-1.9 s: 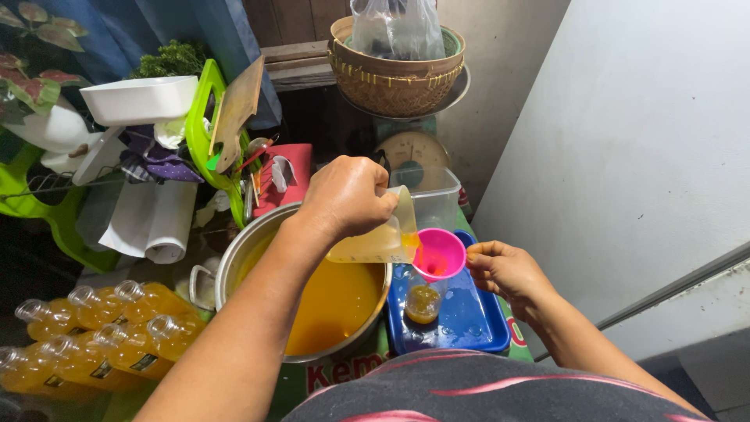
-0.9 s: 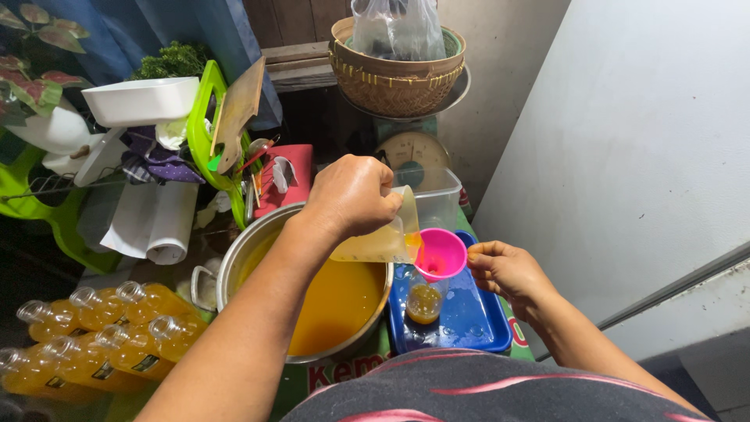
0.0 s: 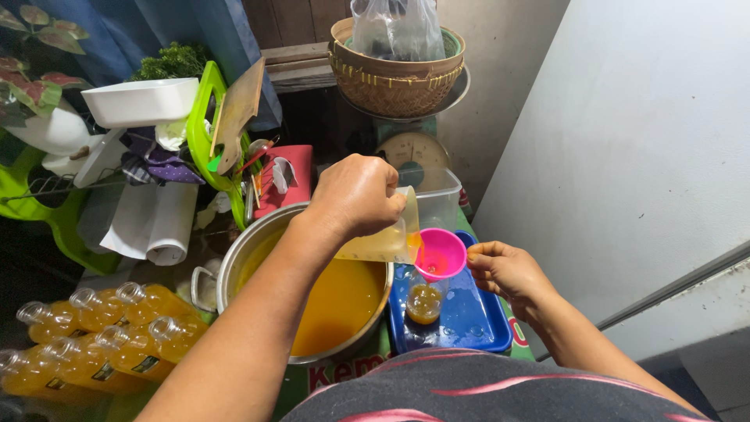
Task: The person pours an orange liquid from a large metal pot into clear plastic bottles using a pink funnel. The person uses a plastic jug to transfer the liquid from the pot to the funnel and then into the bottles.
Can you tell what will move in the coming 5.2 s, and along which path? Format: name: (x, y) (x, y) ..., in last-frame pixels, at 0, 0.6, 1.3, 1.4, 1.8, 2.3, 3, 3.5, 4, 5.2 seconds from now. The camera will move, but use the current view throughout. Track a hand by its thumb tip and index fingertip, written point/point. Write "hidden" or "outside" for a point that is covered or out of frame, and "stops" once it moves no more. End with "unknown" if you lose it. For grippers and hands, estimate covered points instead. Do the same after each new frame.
translucent plastic jug: (379, 233) (379, 233) (379, 234) (380, 235) (383, 236) (387, 237) (388, 236) (386, 231) (384, 223) (285, 286)
left hand: (395, 198)/(384, 202) (399, 199)/(388, 204) (399, 202)/(390, 206) (399, 202)/(390, 206) (403, 204)/(394, 208) (407, 207)/(400, 208) (414, 211)/(405, 212) (420, 217)/(415, 217) (428, 223)/(426, 223) (281, 274)/(271, 276)
right hand: (470, 257)/(465, 256) (470, 256)/(465, 256) (469, 258)/(464, 257) (469, 258)/(464, 257) (470, 258)/(465, 257) (471, 258)/(466, 257) (470, 257)/(466, 257) (470, 258)/(466, 258) (470, 259)/(466, 259) (377, 360)/(358, 334)

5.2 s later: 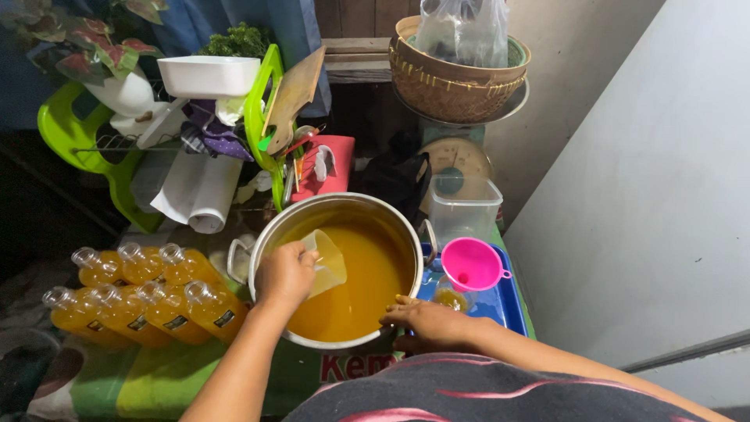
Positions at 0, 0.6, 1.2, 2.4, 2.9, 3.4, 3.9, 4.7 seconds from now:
translucent plastic jug: (319, 264) (301, 276) (330, 285) (392, 222) (409, 225) (424, 228) stops
left hand: (316, 252)/(306, 253) (326, 281)/(324, 283) (334, 275)/(330, 280) (382, 191)/(374, 201) (413, 195)/(402, 196) (440, 197)/(426, 198) (442, 197)/(436, 193) (443, 197)/(436, 193)
right hand: (400, 348)/(383, 320) (402, 349)/(383, 317) (399, 346)/(383, 315) (514, 265)/(506, 267) (513, 266)/(506, 264) stops

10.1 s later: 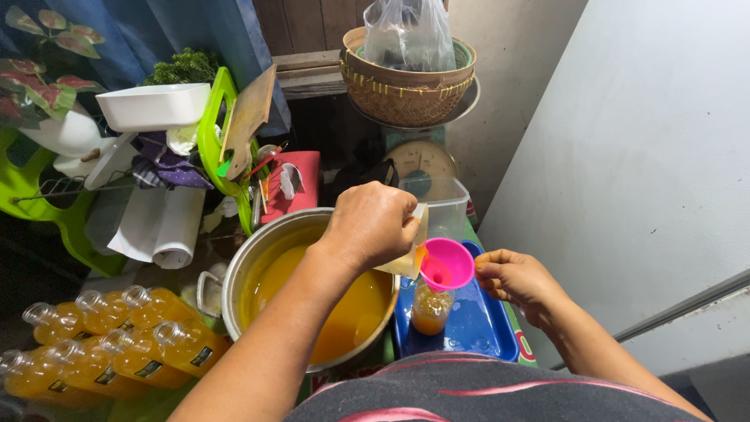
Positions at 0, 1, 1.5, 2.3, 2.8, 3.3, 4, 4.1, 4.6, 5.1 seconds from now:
translucent plastic jug: (393, 244) (393, 241) (391, 237) (402, 229) (321, 260) (297, 297) (277, 301) (277, 303) (307, 318) (325, 308)
left hand: (411, 218)/(403, 225) (417, 221)/(408, 226) (422, 227)/(413, 232) (416, 218)/(401, 222) (311, 242)/(302, 254) (287, 277)/(279, 289) (305, 298)/(299, 303) (305, 301)/(302, 306) (328, 314)/(319, 316) (312, 285)/(309, 297)

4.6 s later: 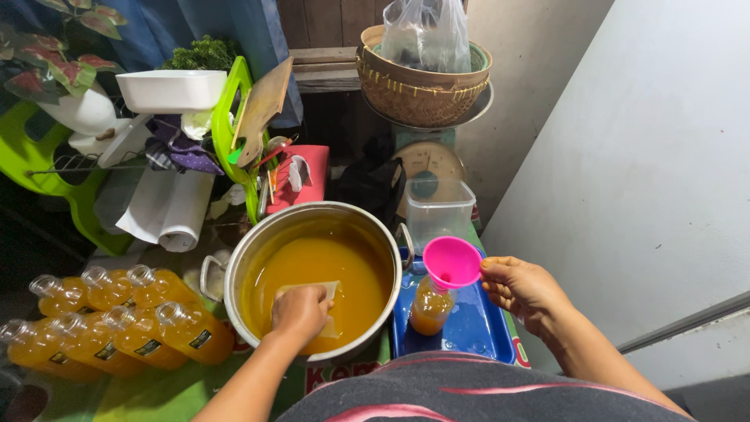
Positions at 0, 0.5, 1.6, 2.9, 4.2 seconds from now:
translucent plastic jug: (311, 308) (329, 299) (372, 240) (389, 242) (390, 243)
left hand: (332, 305)/(323, 307) (318, 276)/(313, 287) (368, 206)/(356, 217) (408, 212)/(386, 215) (412, 215)/(388, 215)

